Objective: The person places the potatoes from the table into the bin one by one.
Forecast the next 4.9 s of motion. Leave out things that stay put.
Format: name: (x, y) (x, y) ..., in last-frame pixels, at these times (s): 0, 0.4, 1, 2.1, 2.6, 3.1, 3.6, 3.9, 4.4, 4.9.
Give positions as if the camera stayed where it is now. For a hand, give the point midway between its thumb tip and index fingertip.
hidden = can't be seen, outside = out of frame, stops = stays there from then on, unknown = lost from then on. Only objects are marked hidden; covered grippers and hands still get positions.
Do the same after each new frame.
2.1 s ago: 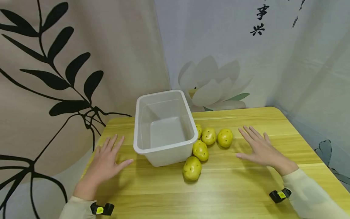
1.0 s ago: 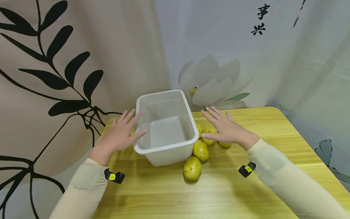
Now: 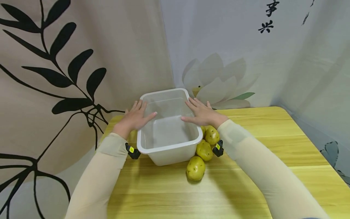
white plastic bin: (168, 125) (169, 125) (165, 128) (166, 140) (167, 143) (169, 147) (169, 147) (169, 147) (169, 148) (169, 153)
large yellow potato: (196, 169) (196, 169) (196, 169) (206, 182) (211, 184) (217, 186) stops
right hand: (180, 109) (181, 109) (179, 112) (183, 124) (184, 127) (187, 131) (187, 131) (186, 132) (188, 133) (189, 138)

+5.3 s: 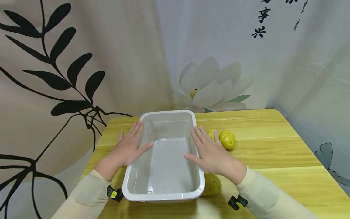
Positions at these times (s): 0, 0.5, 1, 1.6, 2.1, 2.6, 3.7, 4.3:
right hand: (186, 142) (186, 143) (187, 143) (189, 142) (191, 142) (208, 136) (218, 135) (215, 136)

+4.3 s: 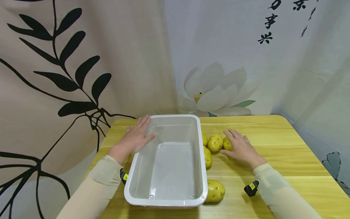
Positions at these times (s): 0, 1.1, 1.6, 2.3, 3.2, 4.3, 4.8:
yellow potato: (229, 144) (227, 143) (226, 143) (228, 144) (233, 145) (230, 138) (222, 135)
right hand: (219, 141) (218, 141) (219, 142) (221, 143) (225, 143) (220, 133) (212, 131)

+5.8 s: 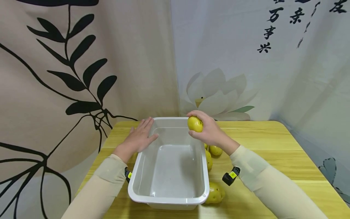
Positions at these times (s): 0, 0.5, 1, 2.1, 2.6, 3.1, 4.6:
yellow potato: (195, 125) (183, 116) (172, 115) (168, 130) (162, 134) (164, 143) (179, 151)
right hand: (185, 124) (173, 116) (162, 114) (158, 132) (152, 135) (153, 145) (159, 130)

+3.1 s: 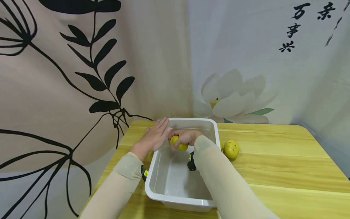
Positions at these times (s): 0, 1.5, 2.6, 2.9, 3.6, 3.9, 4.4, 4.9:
yellow potato: (178, 143) (193, 152) stops
right hand: (167, 144) (174, 130) (209, 129) (225, 140) (233, 167) (228, 176) (223, 186) (219, 194)

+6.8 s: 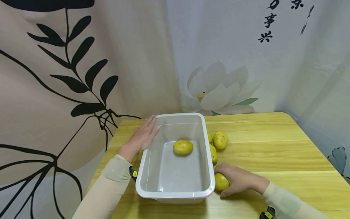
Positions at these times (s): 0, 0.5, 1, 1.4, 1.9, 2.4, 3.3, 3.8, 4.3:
large yellow potato: (221, 182) (221, 181) (221, 180) (223, 177) (227, 172) (230, 167) (235, 156) (235, 149) (232, 141)
right hand: (212, 185) (211, 182) (210, 181) (214, 178) (218, 173) (221, 168) (225, 158) (224, 151) (221, 145)

